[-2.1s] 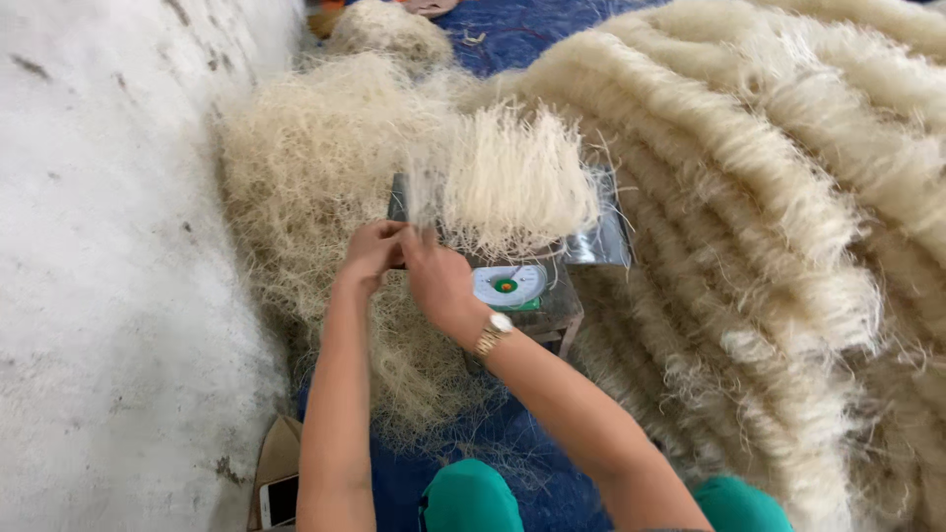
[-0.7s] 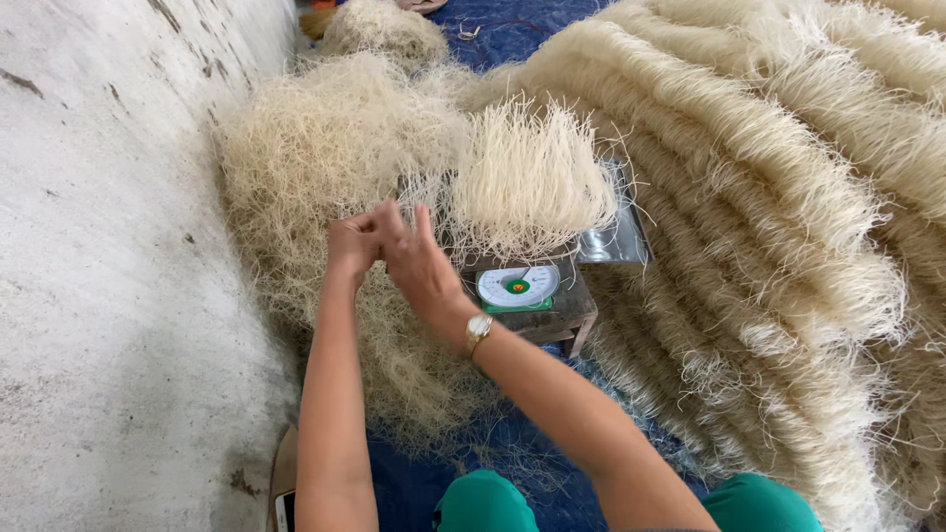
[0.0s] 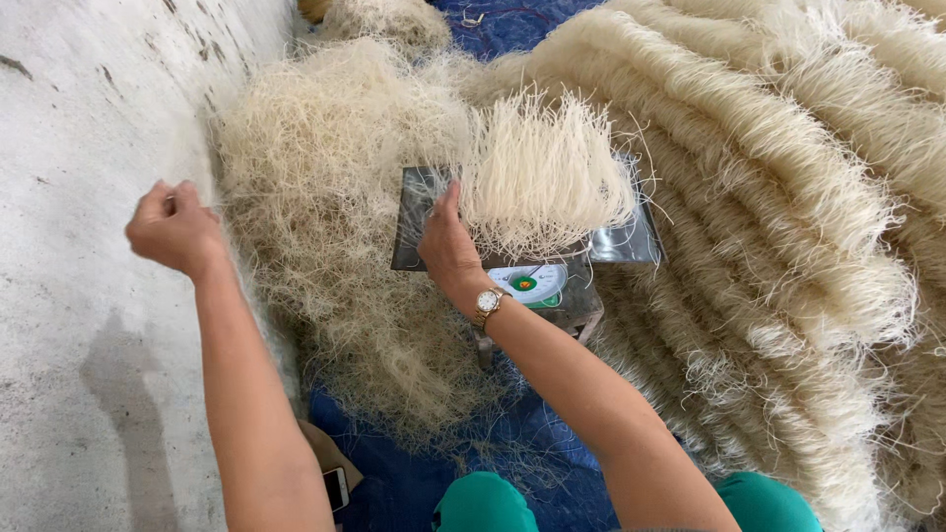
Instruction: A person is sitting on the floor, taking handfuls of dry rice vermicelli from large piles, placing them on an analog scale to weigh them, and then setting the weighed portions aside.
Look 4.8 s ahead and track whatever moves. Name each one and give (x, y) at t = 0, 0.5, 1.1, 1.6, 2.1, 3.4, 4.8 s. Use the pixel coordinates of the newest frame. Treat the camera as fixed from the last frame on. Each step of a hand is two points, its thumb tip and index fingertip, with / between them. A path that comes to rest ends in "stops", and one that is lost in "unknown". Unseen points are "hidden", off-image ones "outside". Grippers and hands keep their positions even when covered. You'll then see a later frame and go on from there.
thick bundle of straight vermicelli: (544, 174) (544, 174) (544, 174) (544, 174) (544, 174) outside outside
thin wisp of vermicelli: (294, 214) (100, 252) outside (919, 372) hidden hidden hidden
left hand: (182, 180)/(169, 170) (132, 261)/(159, 260) (805, 486)/(815, 480) (369, 244)/(373, 246) (447, 119)/(441, 164) (905, 299)/(900, 280) outside
right hand: (432, 262)/(438, 223) (369, 339)/(363, 315) outside (869, 405)/(927, 418) (666, 130)/(654, 147) outside outside

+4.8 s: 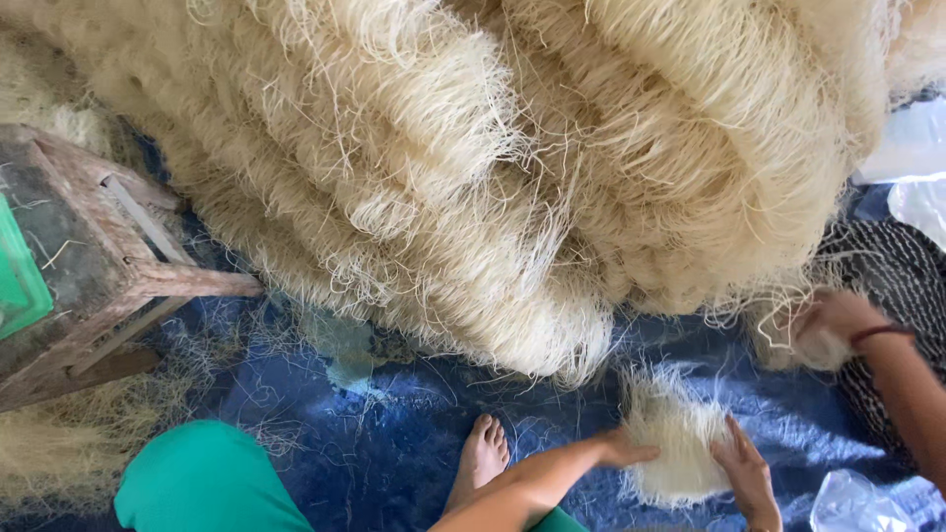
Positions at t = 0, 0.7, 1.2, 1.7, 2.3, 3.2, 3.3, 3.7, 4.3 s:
thick bundle of straight vermicelli: (677, 440) (677, 459) (677, 459) (677, 459) (677, 459) (677, 459) (677, 459) hidden hidden
handful of straight vermicelli: hidden hidden (524, 227) (550, 227) (596, 251) (850, 152) (831, 71) outside outside
left hand: (666, 453)/(647, 437) (451, 263)/(474, 255) (470, 262)/(489, 253) (488, 264)/(498, 257) (482, 267)/(491, 247) (504, 293)/(524, 267) (503, 324)/(512, 316) outside outside
right hand: (752, 375)/(769, 358) (466, 289)/(546, 240) (455, 275)/(542, 236) (520, 269)/(567, 239) (574, 290)/(616, 256) outside (940, 294)/outside unknown

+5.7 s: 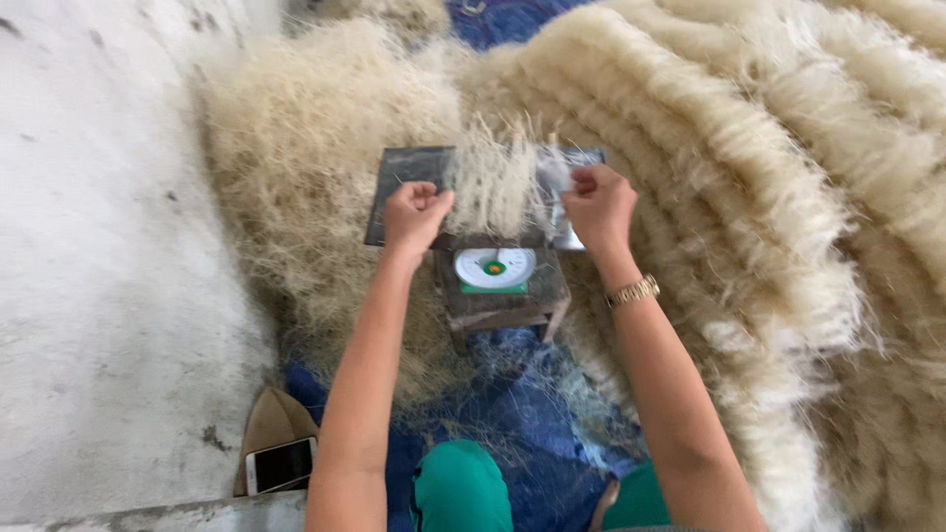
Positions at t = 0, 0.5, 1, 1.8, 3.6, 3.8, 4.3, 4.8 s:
large tangled clump of vermicelli: hidden hidden hidden hidden (299, 114) (309, 110) (308, 177) (346, 295)
left hand: (454, 190)/(433, 184) (416, 185)/(414, 144) (440, 188)/(449, 180) (426, 269)/(422, 255) (347, 172)/(304, 138) (327, 160)/(318, 156) (345, 243)/(333, 235) (414, 382)/(392, 372)
right hand: (567, 198)/(573, 175) (534, 209)/(537, 196) (549, 219)/(551, 202) (751, 392)/(756, 380) unknown

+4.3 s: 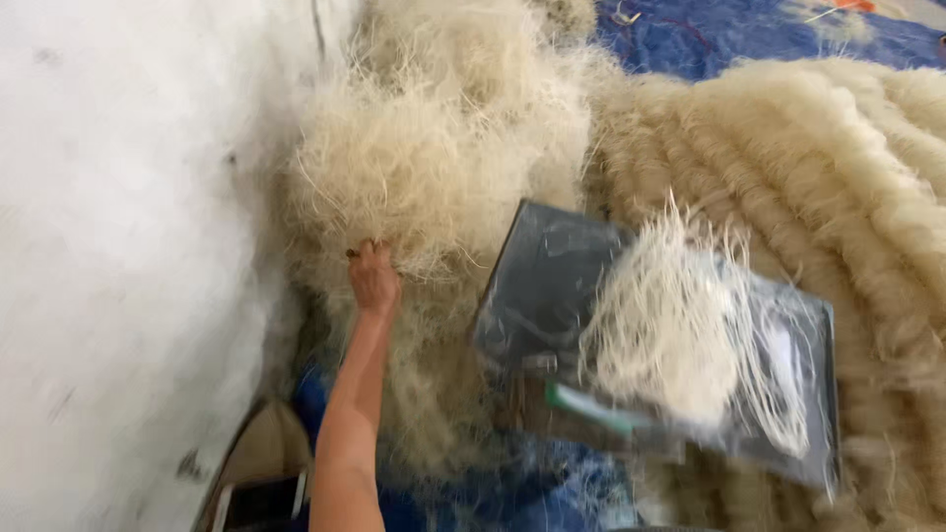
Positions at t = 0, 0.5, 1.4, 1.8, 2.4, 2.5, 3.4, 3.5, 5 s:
handful of straight vermicelli: (668, 325) (668, 325) (668, 325) (668, 325) (668, 325) (668, 325) (668, 325) (668, 325) (704, 347)
large tangled clump of vermicelli: (381, 177) (380, 336) (374, 325) stops
few loose vermicelli strands: hidden hidden (446, 402) (463, 426) (906, 463) (920, 307) (783, 354) (783, 354) hidden
left hand: (398, 267)/(387, 254) (425, 466)/(402, 439) (449, 429)/(436, 362) (422, 400)/(413, 372) (433, 427)/(422, 378) (499, 406)/(494, 363) (659, 383)/(713, 337) (700, 403)/(746, 347) (690, 411)/(713, 339)

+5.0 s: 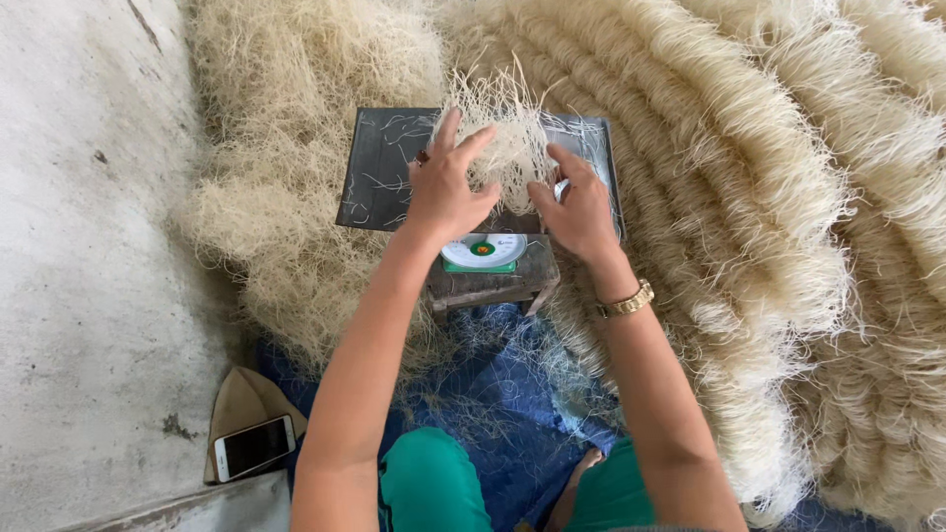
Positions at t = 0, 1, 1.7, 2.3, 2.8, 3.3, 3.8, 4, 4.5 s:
large tangled clump of vermicelli: (288, 244) (292, 242) (294, 264) (299, 277) (299, 322) stops
tangled handful of vermicelli: hidden hidden hidden (313, 263) (312, 285) (322, 283) (302, 283) (230, 275) (100, 199)
left hand: (496, 193)/(496, 139) (312, 271)/(257, 267) (342, 308)/(350, 302) (300, 258)/(267, 256) (321, 313)/(280, 246) (280, 289)/(270, 279) (258, 275)/(256, 268) (171, 283)/(158, 278) (24, 203)/(17, 202)
right hand: (537, 193)/(548, 154) (577, 415)/(577, 388) (343, 294)/(290, 278) (327, 317)/(317, 244) (343, 282)/(312, 247) (380, 287)/(375, 273) (358, 313)/(343, 257) (396, 287)/(381, 263) (371, 342)/(336, 298)

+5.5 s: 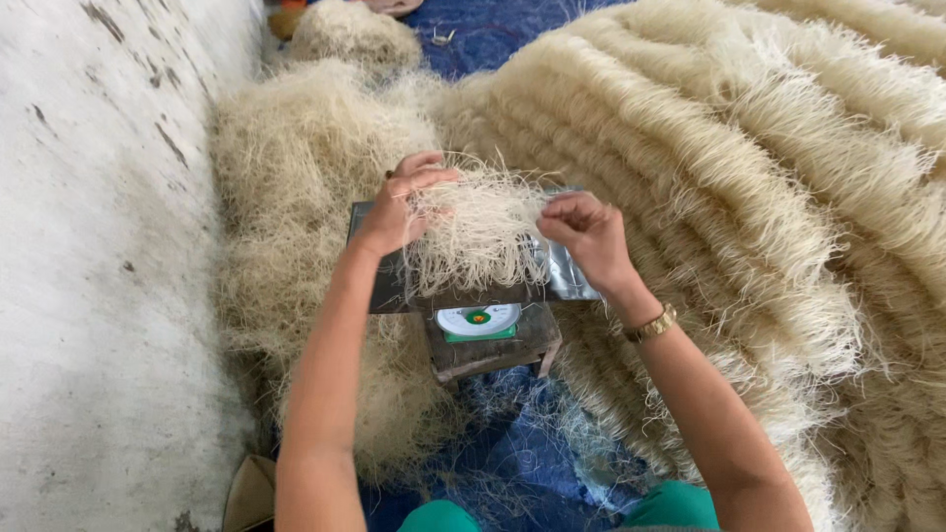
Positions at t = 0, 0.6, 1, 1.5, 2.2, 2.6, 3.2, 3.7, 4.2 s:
small sheaf of vermicelli: hidden hidden hidden hidden (862, 501) (862, 501) (859, 485) (871, 481) (919, 499)
left hand: (449, 219)/(455, 171) (422, 253)/(418, 214) (362, 284)/(353, 222) (343, 374)/(330, 351) (356, 404)/(356, 371) (662, 454)/(686, 458) (775, 490)/(767, 496) (787, 501)/(781, 506) (760, 516)/(774, 493)
right hand: (533, 230)/(544, 216) (526, 261)/(524, 238) (653, 312)/(653, 271) (851, 484)/(847, 472) outside (730, 481)/(829, 505) (784, 526)/(860, 526) (818, 528)/(870, 520) outside

